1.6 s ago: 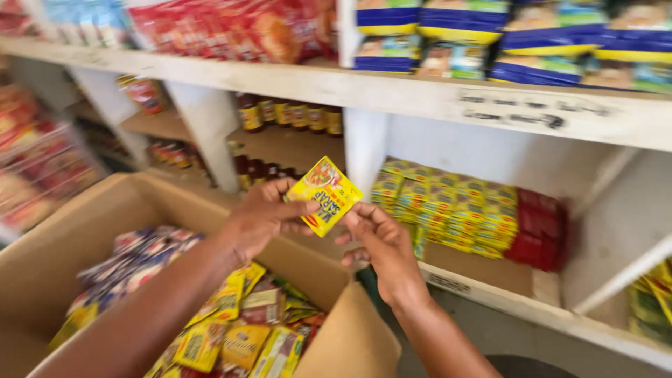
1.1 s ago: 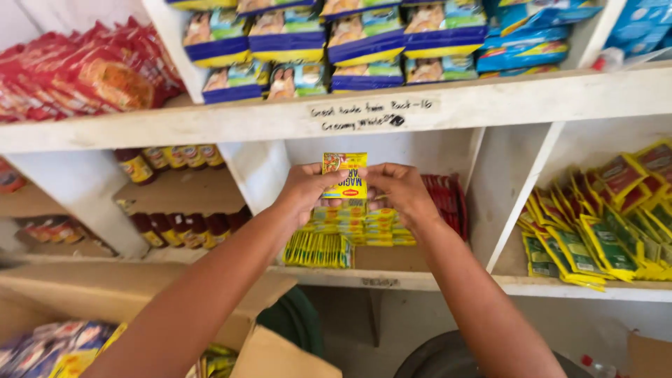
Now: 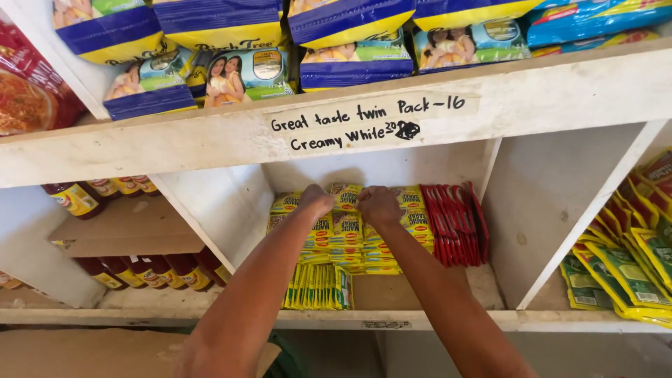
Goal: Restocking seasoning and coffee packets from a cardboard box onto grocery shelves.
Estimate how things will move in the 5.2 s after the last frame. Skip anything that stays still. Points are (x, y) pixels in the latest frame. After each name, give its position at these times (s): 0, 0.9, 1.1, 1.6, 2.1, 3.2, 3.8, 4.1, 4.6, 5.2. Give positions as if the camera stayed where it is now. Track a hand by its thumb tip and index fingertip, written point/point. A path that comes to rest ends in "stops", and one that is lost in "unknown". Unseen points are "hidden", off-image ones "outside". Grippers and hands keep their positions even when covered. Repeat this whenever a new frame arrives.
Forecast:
yellow Magic Sarap seasoning packet: hidden hidden hidden hidden outside outside (212, 356) (298, 364) (374, 345) (380, 202)
left hand: (327, 201)/(321, 202) (329, 197)/(327, 197) (337, 210)/(333, 203) (74, 362)/(48, 347) outside outside (198, 365)/(209, 332) (296, 352)/(293, 313) (379, 325)/(382, 309) (365, 199)/(363, 197)
right hand: (355, 207)/(361, 200) (363, 215)/(363, 206) (361, 241)/(362, 233) outside outside outside (245, 364)/(245, 362) (319, 364)/(321, 365) (389, 339)/(387, 339) (399, 207)/(402, 202)

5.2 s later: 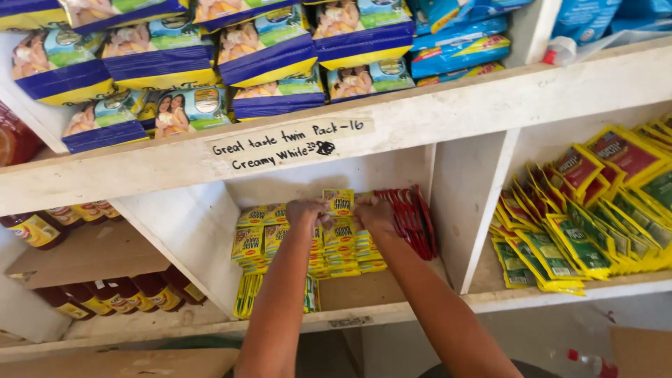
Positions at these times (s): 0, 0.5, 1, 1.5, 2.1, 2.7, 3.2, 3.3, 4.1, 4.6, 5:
yellow Magic Sarap seasoning packet: outside outside outside outside outside outside outside outside outside (334, 294) (382, 204)
left hand: (325, 203)/(324, 200) (320, 202)/(313, 208) (311, 196)/(308, 198) (260, 265)/(263, 248) outside outside outside outside outside (320, 299)/(315, 289) (365, 208)/(362, 205)
right hand: (354, 207)/(357, 202) (351, 204)/(349, 202) (361, 198)/(363, 195) (332, 309)/(331, 298) outside outside outside outside outside (351, 295)/(351, 301) (394, 206)/(396, 208)

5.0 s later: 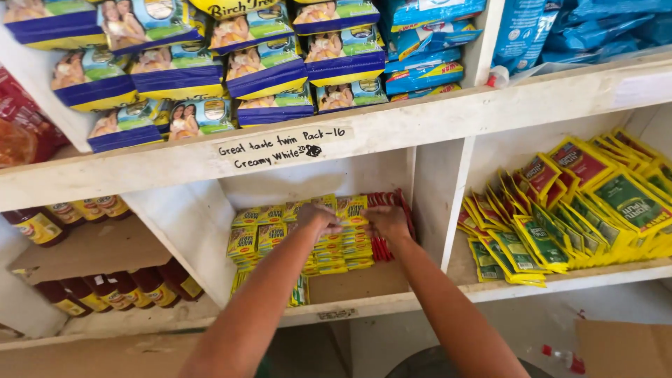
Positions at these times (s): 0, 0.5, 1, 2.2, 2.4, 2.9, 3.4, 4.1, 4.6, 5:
yellow Magic Sarap seasoning packet: (352, 211) (349, 205) (350, 207) (351, 197) stops
yellow Magic Sarap seasoning packet: outside outside outside outside outside outside outside (155, 323) (315, 188) (325, 199)
left hand: (337, 215)/(334, 213) (333, 210)/(330, 215) (336, 208)/(330, 216) outside outside outside outside (121, 332)/(135, 314) (298, 189)/(294, 190) (307, 204)/(306, 199)
right hand: (362, 213)/(364, 215) (365, 204)/(365, 206) (362, 206)/(365, 204) outside outside outside outside (142, 342)/(155, 346) (322, 189)/(327, 195) (341, 198)/(341, 199)

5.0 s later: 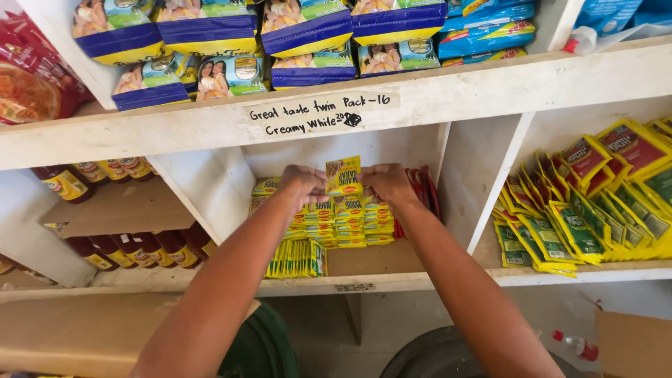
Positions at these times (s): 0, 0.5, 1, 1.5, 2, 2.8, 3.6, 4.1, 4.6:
yellow Magic Sarap seasoning packet: (343, 176) (374, 198) (374, 200) (379, 194) stops
left hand: (325, 181)/(324, 176) (359, 203)/(357, 202) (360, 201)/(357, 203) (359, 199)/(357, 201) (340, 188)/(336, 190) outside outside unknown
right hand: (361, 177)/(361, 178) (387, 197)/(392, 203) (386, 200)/(396, 198) (397, 194)/(396, 192) (397, 191)/(396, 187) outside outside outside outside/(118, 353)

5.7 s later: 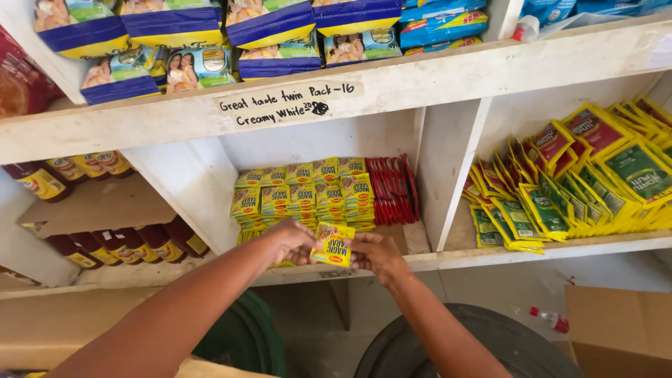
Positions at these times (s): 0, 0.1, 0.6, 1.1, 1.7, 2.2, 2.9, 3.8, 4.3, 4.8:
yellow Magic Sarap seasoning packet: (333, 245) (333, 229) (332, 189) (333, 189) (306, 205) (259, 234) stops
yellow Magic Sarap seasoning packet: hidden hidden hidden hidden hidden hidden outside outside (150, 278) (323, 166)
left hand: (319, 245)/(314, 241) (320, 230)/(316, 226) (317, 195)/(314, 194) (321, 195)/(317, 194) (286, 196)/(280, 198) (91, 325)/(93, 324) outside outside (119, 298)/(133, 273) (316, 184)/(316, 188)
right hand: (348, 242)/(348, 244) (347, 229)/(348, 230) (344, 190)/(349, 183) (347, 186)/(348, 178) (367, 189)/(364, 186) (175, 297)/(174, 278) outside outside (146, 271)/(151, 269) (337, 170)/(337, 173)

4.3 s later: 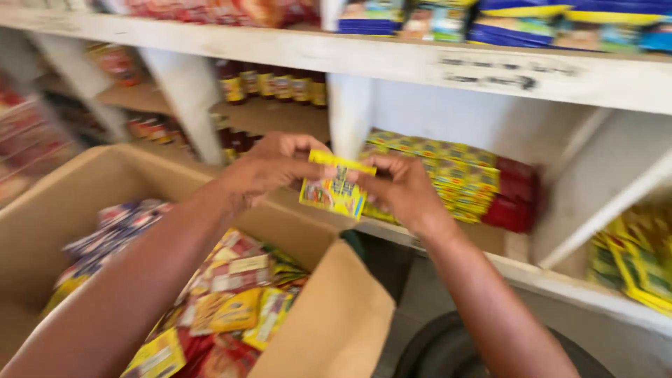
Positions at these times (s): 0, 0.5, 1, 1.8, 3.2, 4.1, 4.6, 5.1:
yellow Magic Sarap seasoning packet: (336, 185) (476, 149) (449, 157) (431, 173) (437, 172) stops
yellow Magic Sarap seasoning packet: hidden hidden hidden hidden hidden (166, 271) (183, 254) (203, 247)
left hand: (332, 186)/(336, 176) (467, 162)/(463, 166) (436, 160)/(434, 157) (414, 177)/(405, 177) (441, 174)/(441, 173) (169, 249)/(161, 244) (180, 274)/(167, 251) (208, 251)/(218, 238)
right hand: (353, 176)/(350, 177) (498, 154)/(494, 158) (463, 164)/(470, 164) (445, 180)/(450, 175) (457, 181)/(461, 185) (283, 265)/(270, 259) (278, 272)/(273, 262) (266, 258)/(264, 228)

